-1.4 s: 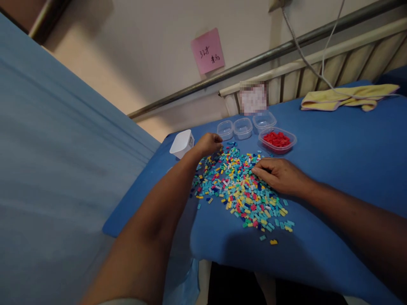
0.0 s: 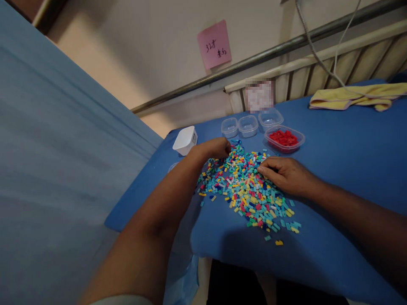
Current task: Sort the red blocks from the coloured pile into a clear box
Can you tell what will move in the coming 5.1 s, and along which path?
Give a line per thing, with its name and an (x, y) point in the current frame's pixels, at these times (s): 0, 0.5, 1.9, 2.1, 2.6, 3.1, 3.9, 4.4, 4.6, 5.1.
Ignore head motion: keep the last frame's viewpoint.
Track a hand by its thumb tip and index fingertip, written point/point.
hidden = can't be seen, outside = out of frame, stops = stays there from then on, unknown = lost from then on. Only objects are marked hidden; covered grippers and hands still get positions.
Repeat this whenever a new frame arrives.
pile of coloured blocks: (248, 186) (248, 186) (248, 186) (248, 186) (248, 186) (248, 186) (248, 186) (248, 186) (243, 175) (240, 173)
small red block: hidden hidden (243, 135) (268, 124) hidden hidden hidden hidden hidden hidden
left hand: (224, 157)/(227, 158) (223, 155)/(226, 154) (243, 138)/(245, 137) (265, 128)/(268, 125) (230, 149)/(235, 149) (228, 152)/(233, 148) (226, 162)/(228, 161) (260, 147)/(262, 139) (297, 240)/(292, 203) (256, 191)/(261, 177)
right hand: (259, 169)/(268, 179) (258, 169)/(267, 179) (258, 168)/(265, 177) (258, 167)/(264, 176) (258, 168)/(264, 176) (258, 168)/(266, 177) (258, 169)/(268, 179) (272, 149)/(266, 162) (278, 140)/(265, 156) (272, 162)/(264, 163)

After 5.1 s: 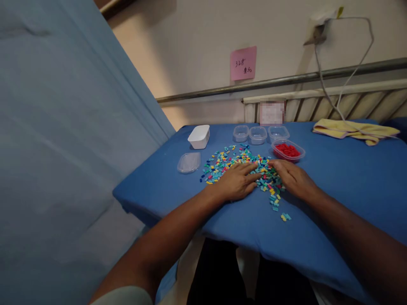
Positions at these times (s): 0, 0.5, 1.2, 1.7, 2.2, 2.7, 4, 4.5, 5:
pile of coloured blocks: (245, 169) (244, 169) (241, 163) (242, 168) (240, 170) (241, 173) (238, 167) (245, 170) (238, 162)
clear box of red blocks: (288, 151) (288, 151) (288, 151) (288, 151) (288, 151) (288, 151) (289, 146) (347, 145) (336, 141)
left hand: (257, 186)/(262, 176) (235, 169)/(236, 160) (239, 162)/(235, 154) (225, 152)/(224, 154) (226, 146)/(230, 149) (220, 143)/(225, 144) (257, 189)/(264, 177) (238, 156)/(238, 148) (264, 186)/(268, 170)
right hand: (275, 162)/(267, 165) (271, 174)/(262, 171) (237, 177)/(239, 163) (260, 170)/(263, 160) (248, 157)/(252, 149) (223, 148)/(225, 145) (285, 151)/(300, 137) (337, 148)/(359, 142) (330, 143)/(354, 134)

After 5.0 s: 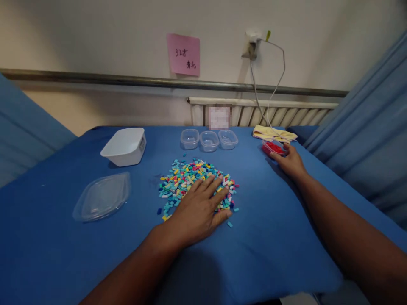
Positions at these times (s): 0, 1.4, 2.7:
pile of coloured blocks: (196, 186) (204, 192) (206, 197)
clear box of red blocks: (274, 149) (289, 150) (289, 150)
clear plastic lid: (103, 197) (103, 197) (115, 199)
left hand: (233, 214)/(231, 189) (218, 194)/(209, 176) (116, 187)/(101, 184)
right hand: (271, 152)/(282, 143) (237, 190)/(226, 190) (246, 179)/(239, 180)

